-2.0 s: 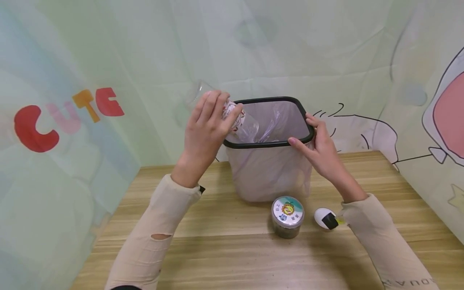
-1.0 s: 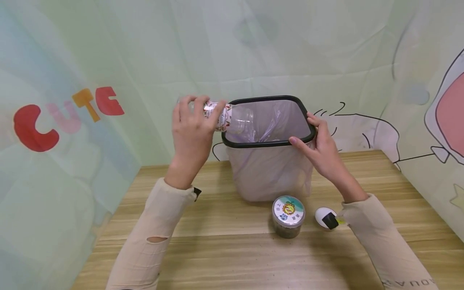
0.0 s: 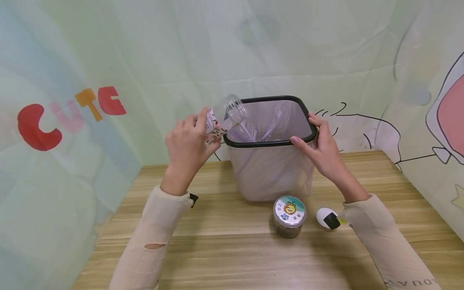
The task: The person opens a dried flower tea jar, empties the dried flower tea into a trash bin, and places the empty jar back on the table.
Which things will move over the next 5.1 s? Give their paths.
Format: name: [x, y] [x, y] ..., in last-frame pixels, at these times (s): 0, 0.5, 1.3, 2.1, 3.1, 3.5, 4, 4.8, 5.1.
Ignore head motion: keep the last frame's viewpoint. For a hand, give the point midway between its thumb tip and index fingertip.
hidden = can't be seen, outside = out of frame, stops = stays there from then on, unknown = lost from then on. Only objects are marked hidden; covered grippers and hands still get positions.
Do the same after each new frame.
tall clear jar with floral label: [214, 125] [213, 128] [205, 142] [212, 170] [234, 199] [237, 205] stops
left hand: [205, 124] [201, 132] [199, 147] [206, 176] [229, 204] [232, 206] [231, 207] [227, 209] [222, 222]
right hand: [292, 129] [292, 128] [304, 137] [310, 165] [301, 199] [294, 211] [291, 215] stops

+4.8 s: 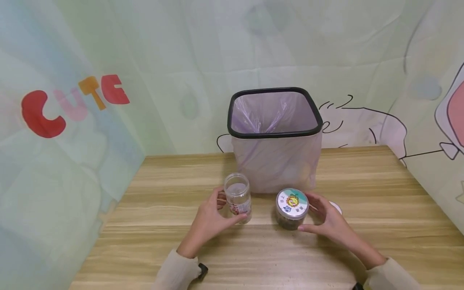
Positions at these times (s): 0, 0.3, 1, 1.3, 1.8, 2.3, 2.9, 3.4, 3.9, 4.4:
left hand: [229, 201] [225, 214] [258, 225] [269, 212] [283, 200] [289, 200] [290, 201] [290, 198] [289, 199] [289, 203]
right hand: [293, 209] [292, 209] [286, 210] [284, 208] [284, 208] [284, 209] [281, 207] [282, 205] [282, 205] [280, 208]

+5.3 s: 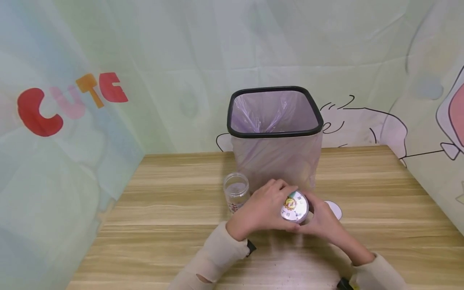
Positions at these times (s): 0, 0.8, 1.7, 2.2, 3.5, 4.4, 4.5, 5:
short wide clear jar of dried flower tea: [297, 213] [298, 211] [313, 208] [316, 207] stops
round lid with cartoon sticker: [293, 205] [291, 200] [282, 198] [277, 208] [270, 215] stops
left hand: [288, 205] [286, 198] [279, 195] [276, 207] [268, 214] [277, 218] [277, 221] [270, 233]
right hand: [281, 209] [281, 209] [301, 207] [305, 207] stops

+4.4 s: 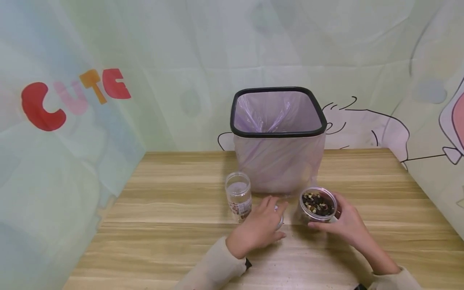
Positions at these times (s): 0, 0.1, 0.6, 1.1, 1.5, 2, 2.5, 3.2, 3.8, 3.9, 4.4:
short wide clear jar of dried flower tea: [316, 208] [317, 208] [320, 209] [323, 209] [325, 209] [330, 209] [335, 206] [344, 198] [347, 191] [347, 189] [358, 165]
left hand: [277, 218] [278, 221] [271, 233] [245, 233] [229, 224] [211, 197] [203, 162] [224, 127] [237, 125] stops
right hand: [306, 207] [306, 207] [308, 207] [312, 208] [314, 208] [318, 207] [322, 205] [332, 196] [333, 189] [334, 187] [345, 163]

